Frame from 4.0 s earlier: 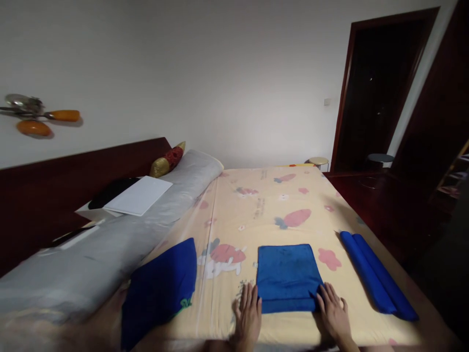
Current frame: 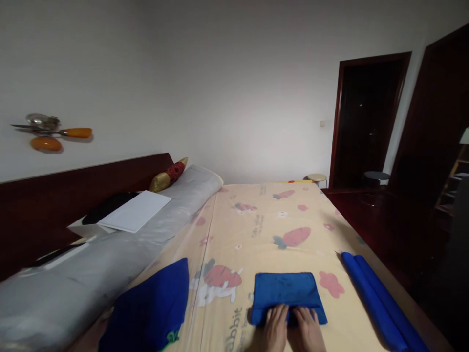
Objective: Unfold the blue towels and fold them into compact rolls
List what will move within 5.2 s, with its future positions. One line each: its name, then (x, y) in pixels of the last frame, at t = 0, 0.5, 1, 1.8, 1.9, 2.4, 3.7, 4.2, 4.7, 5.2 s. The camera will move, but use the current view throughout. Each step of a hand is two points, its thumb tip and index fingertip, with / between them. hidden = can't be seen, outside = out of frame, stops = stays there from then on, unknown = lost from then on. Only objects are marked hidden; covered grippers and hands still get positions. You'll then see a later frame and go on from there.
small teal-blue towel: (287, 297) (287, 297) (287, 298) (290, 312) (289, 315) (290, 313) (287, 313) (286, 306) (287, 306) (288, 312)
left hand: (280, 322)/(286, 306) (260, 323)/(265, 306) (256, 334)/(263, 309) (286, 346)/(291, 327) (275, 341)/(279, 323) (281, 341)/(287, 326) (255, 296)/(256, 287) (255, 286)/(257, 285) (285, 314)/(285, 286) (257, 300)/(261, 288)
right hand: (299, 326)/(293, 311) (313, 318)/(311, 304) (318, 327)/(310, 311) (295, 341)/(287, 327) (305, 343)/(296, 329) (295, 340)/(288, 330) (318, 296)/(316, 288) (314, 280)/(314, 286) (293, 308)/(289, 287) (317, 302)/(313, 290)

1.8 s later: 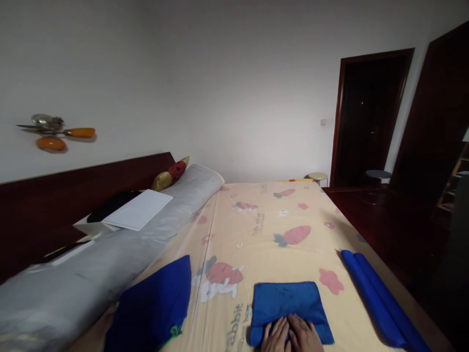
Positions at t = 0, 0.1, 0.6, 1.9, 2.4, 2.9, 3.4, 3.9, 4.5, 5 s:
left hand: (286, 341)/(291, 323) (275, 335)/(279, 318) (280, 335)/(286, 322) (255, 292)/(257, 284) (255, 283)/(257, 282) (284, 310)/(285, 283) (257, 296)/(261, 285) (277, 350)/(283, 329) (266, 336)/(273, 320) (278, 322)/(287, 310)
right hand: (294, 335)/(287, 322) (304, 338)/(295, 325) (295, 335)/(287, 325) (317, 293)/(316, 285) (314, 278)/(314, 283) (293, 304)/(289, 284) (316, 298)/(312, 287) (300, 340)/(294, 332) (313, 332)/(305, 324) (300, 323)/(293, 315)

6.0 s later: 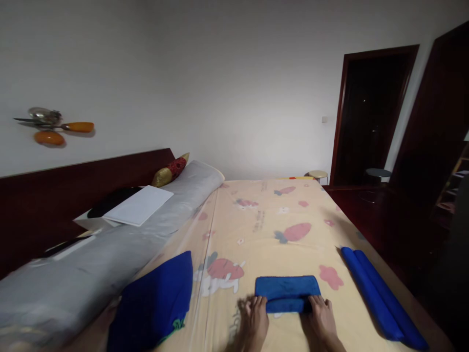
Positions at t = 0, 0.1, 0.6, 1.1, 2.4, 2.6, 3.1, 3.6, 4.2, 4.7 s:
left hand: (259, 314)/(266, 302) (260, 311)/(265, 304) (284, 317)/(287, 300) (275, 307)/(278, 291) (255, 331)/(261, 307) (257, 315)/(262, 298) (273, 312)/(277, 291) (275, 321)/(278, 292) (282, 311)/(288, 288) (284, 312)/(289, 287)
right hand: (314, 314)/(307, 302) (316, 314)/(308, 303) (292, 317)/(288, 303) (297, 310)/(292, 297) (319, 321)/(313, 304) (320, 309)/(311, 298) (310, 313)/(298, 290) (303, 311)/(299, 291) (293, 312)/(287, 291) (291, 310)/(287, 290)

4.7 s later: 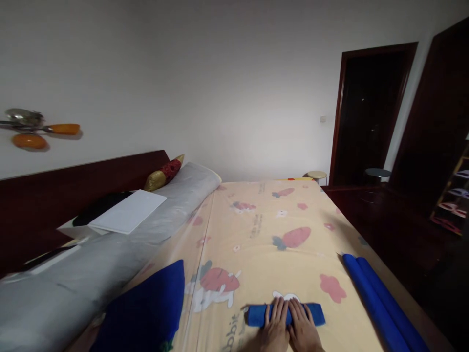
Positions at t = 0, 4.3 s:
small teal-blue towel: (286, 314) (384, 292)
right hand: (291, 325)/(286, 303) (411, 347)/(406, 334)

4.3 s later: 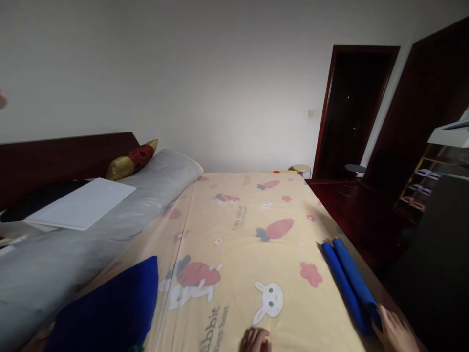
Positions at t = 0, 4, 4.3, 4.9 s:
large royal-blue towel: (110, 308) (104, 321) (82, 338) outside

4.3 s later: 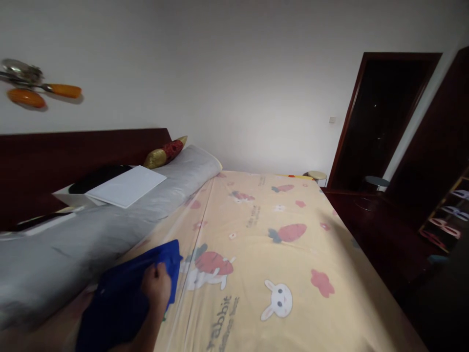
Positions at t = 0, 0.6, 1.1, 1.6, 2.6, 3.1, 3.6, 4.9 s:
large royal-blue towel: (128, 293) (291, 332) (289, 350) (300, 338) (281, 311) (283, 315) (282, 292) (279, 285)
left hand: (164, 265)/(168, 264) (277, 309)/(276, 320) outside/(292, 340) (278, 338)/(266, 330) (214, 286)/(215, 282) (214, 294)/(212, 290) (221, 249)/(217, 248) (189, 317)/(191, 313)

